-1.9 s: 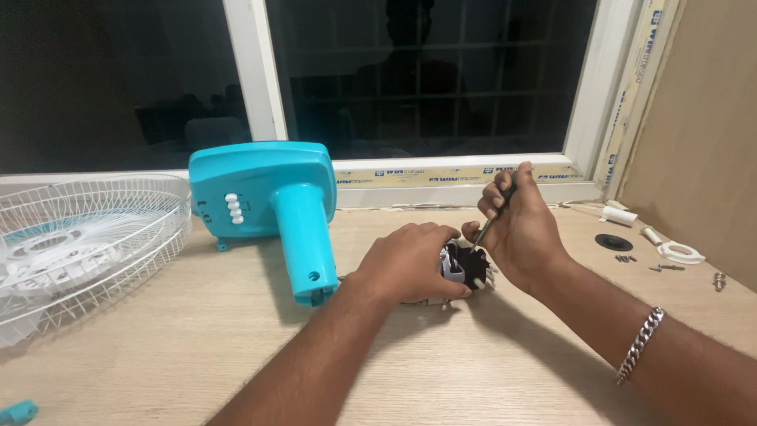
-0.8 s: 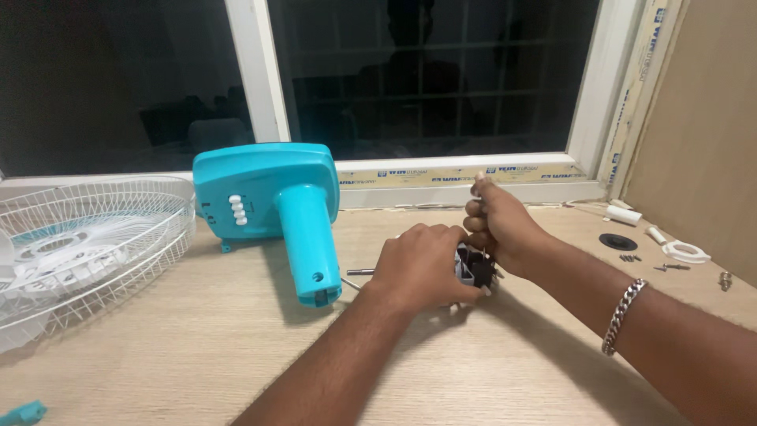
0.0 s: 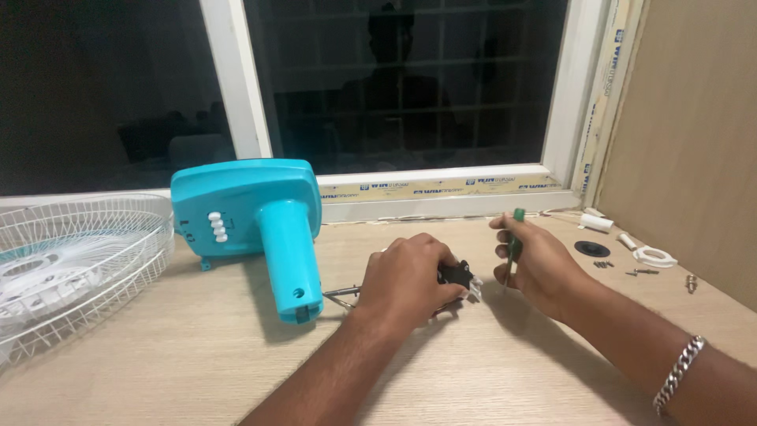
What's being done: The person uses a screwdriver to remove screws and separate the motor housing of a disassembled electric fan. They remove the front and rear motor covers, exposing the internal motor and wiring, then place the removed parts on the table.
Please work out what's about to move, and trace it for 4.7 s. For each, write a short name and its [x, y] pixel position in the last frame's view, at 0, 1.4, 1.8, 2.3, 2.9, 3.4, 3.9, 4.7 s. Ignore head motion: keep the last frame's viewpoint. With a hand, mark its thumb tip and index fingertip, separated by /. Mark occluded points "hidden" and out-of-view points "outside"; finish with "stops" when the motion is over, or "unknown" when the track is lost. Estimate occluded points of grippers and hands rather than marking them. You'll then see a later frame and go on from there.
green-handled screwdriver: [515, 245] [521, 242] [508, 243] [497, 247] [494, 247] [490, 247] stops
metal fan motor: [428, 284] [419, 287] [415, 279] stops
black gearbox cover plate: [457, 275] [454, 271] [443, 258] stops
white plastic oscillation shaft: hidden [460, 284] [450, 267] stops
left hand: [460, 300]/[447, 274] [450, 264]/[456, 255] [436, 250]/[444, 241] stops
right hand: [513, 217]/[496, 231] [501, 245]/[493, 235] [492, 251]/[493, 246] [478, 254]/[484, 245] [478, 256]/[484, 245] [476, 257]/[483, 233] [481, 252]/[471, 230] [476, 259]/[480, 237]

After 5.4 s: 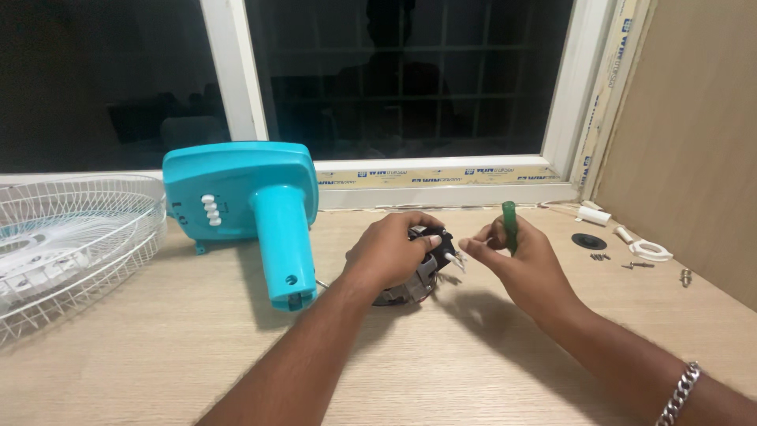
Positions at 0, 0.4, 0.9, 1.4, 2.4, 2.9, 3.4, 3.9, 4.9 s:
green-handled screwdriver: [511, 232] [505, 234] [499, 235] [495, 238] [492, 243] [494, 241] [531, 231] [515, 250] [512, 251]
black gearbox cover plate: [441, 250] [441, 253] [440, 252] [444, 252] [444, 252] [444, 252] [452, 263] [454, 264] [467, 269]
white plastic oscillation shaft: [451, 257] hidden hidden hidden hidden [455, 263] [458, 277] [457, 278] hidden
left hand: [436, 242]/[437, 231] [444, 247]/[447, 237] [444, 251]/[448, 240] [446, 250]/[449, 239] [445, 251]/[448, 240] [439, 244]/[443, 232] [449, 259]/[452, 249] [457, 269]/[443, 255] [466, 263]/[467, 258]
right hand: [465, 240]/[482, 245] [461, 241]/[490, 249] [461, 245]/[479, 255] [460, 252]/[465, 248] [462, 253]/[467, 244] [464, 254]/[470, 248] [491, 232]/[518, 242] [485, 247]/[492, 259] [484, 266]/[476, 263]

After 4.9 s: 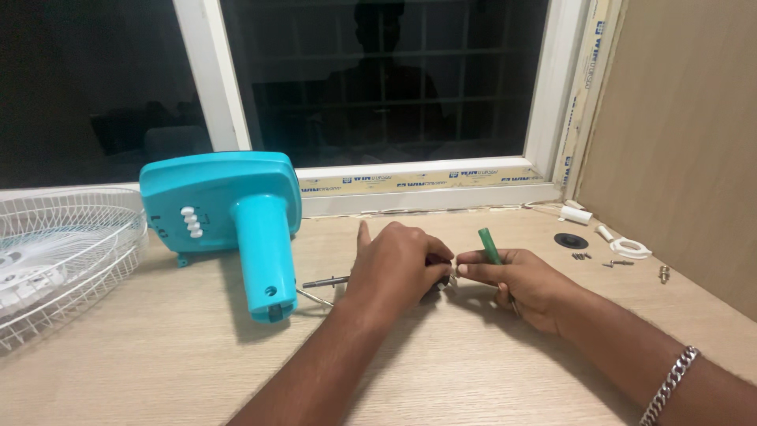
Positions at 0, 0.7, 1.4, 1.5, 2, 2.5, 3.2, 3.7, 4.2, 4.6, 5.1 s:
green-handled screwdriver: [493, 253] [488, 254] [529, 259] [536, 255] [659, 238] [660, 247] [639, 237] [616, 238] [604, 244] [592, 206] [483, 217]
black gearbox cover plate: [442, 275] [459, 272] [493, 241] [499, 241] [610, 249] [631, 274] stops
left hand: [446, 267]/[447, 263] [462, 249]/[456, 247] [471, 240]/[469, 235] [473, 244]/[475, 240] [528, 274]/[528, 254] [530, 287]/[529, 272] [532, 296]/[534, 288] [536, 302]/[538, 292] [536, 301]/[538, 292] [514, 274]/[517, 261] [439, 277]/[434, 233]
right hand: [466, 270]/[459, 267] [476, 261]/[469, 274] [515, 226]/[502, 255] [521, 231]/[515, 255] [637, 248]/[636, 272] [639, 259]/[653, 272] [634, 252]/[642, 252] [608, 254]/[611, 239] [599, 260]/[602, 251] [582, 217]/[580, 219] [467, 227]/[461, 232]

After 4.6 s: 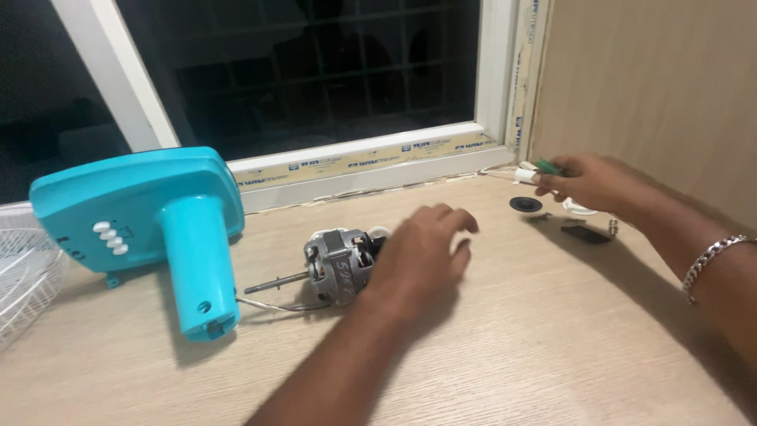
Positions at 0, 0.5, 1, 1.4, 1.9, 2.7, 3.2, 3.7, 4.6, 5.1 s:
green-handled screwdriver: [549, 169] [438, 195] [416, 245] [412, 258] [401, 262] [459, 213] [433, 229] [425, 231] [409, 252] [397, 233]
white plastic oscillation shaft: [387, 274] [380, 283] [386, 275] [386, 262] [389, 272] [408, 203] [382, 234] [332, 243] hidden hidden
left hand: [469, 254]/[472, 239] [389, 268]/[382, 221] [373, 307]/[365, 242] [375, 296]/[365, 231] [374, 302]/[361, 233] [382, 272]/[351, 214] [348, 230]/[348, 217] [315, 218]/[313, 218] [378, 257]/[329, 199] [368, 281]/[334, 232]
right hand: [540, 182]/[539, 183] [421, 208]/[417, 213] [394, 288]/[397, 242] [389, 274]/[408, 267] [393, 278]/[403, 261] [425, 216]/[417, 224] [402, 236]/[402, 244] [425, 218]/[421, 230] [418, 249]/[417, 249] [406, 243]/[405, 242]

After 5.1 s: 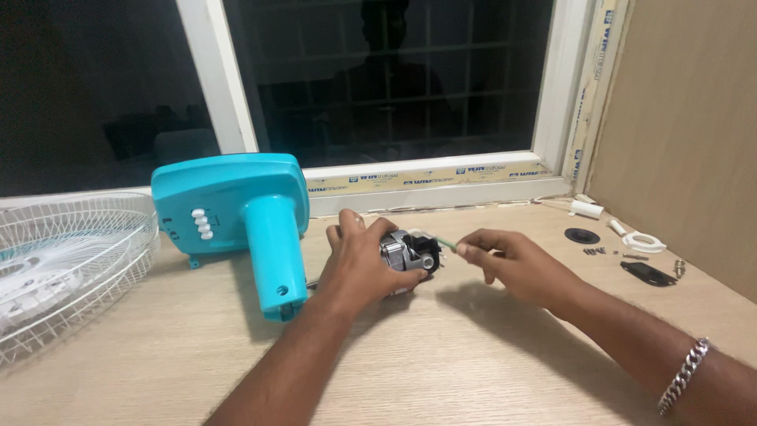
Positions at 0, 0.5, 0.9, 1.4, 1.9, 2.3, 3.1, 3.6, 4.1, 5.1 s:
green-handled screwdriver: [453, 246] [491, 197] [479, 200] [466, 214] [471, 215] [468, 218] [481, 234] [498, 233] [503, 228] [507, 248]
metal fan motor: [396, 258] [380, 240] [383, 239] [389, 243] [391, 246] [388, 244] [392, 244] [395, 259] stops
small white plastic gear: [427, 262] [418, 226] [420, 225] [426, 227] [428, 231] [423, 227] [449, 226] [483, 222] [490, 219] [468, 229]
left hand: [424, 287]/[394, 238] [406, 237]/[371, 221] [405, 233]/[378, 226] [411, 237]/[373, 227] [418, 243]/[376, 225] [419, 244]/[374, 224] [423, 253]/[376, 223] [423, 293]/[393, 239] [425, 229]/[382, 197] [476, 243]/[466, 216]
right hand: [462, 255]/[458, 255] [504, 188]/[497, 192] [471, 207]/[472, 194] [450, 225]/[457, 210] [459, 216]/[460, 214] [454, 223]/[459, 220] [499, 227]/[477, 235] [515, 223]/[494, 233] [525, 221]/[501, 229] [495, 215]/[483, 230]

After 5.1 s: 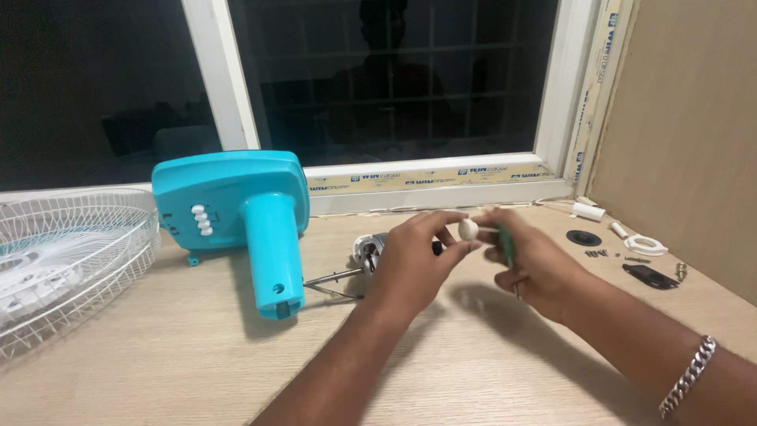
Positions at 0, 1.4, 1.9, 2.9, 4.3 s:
green-handled screwdriver: [507, 248] [554, 235] [631, 238] [646, 235] [456, 244]
white plastic oscillation shaft: hidden [511, 226] [613, 244] [645, 259] [645, 259]
left hand: [477, 244]/[467, 216] [496, 209]/[483, 198] [526, 236]/[525, 230] [529, 244]/[526, 238] [417, 301]/[392, 237]
right hand: [496, 216]/[484, 231] [525, 237]/[520, 253] [617, 252]/[636, 255] [663, 245]/[647, 238] [450, 247]/[440, 248]

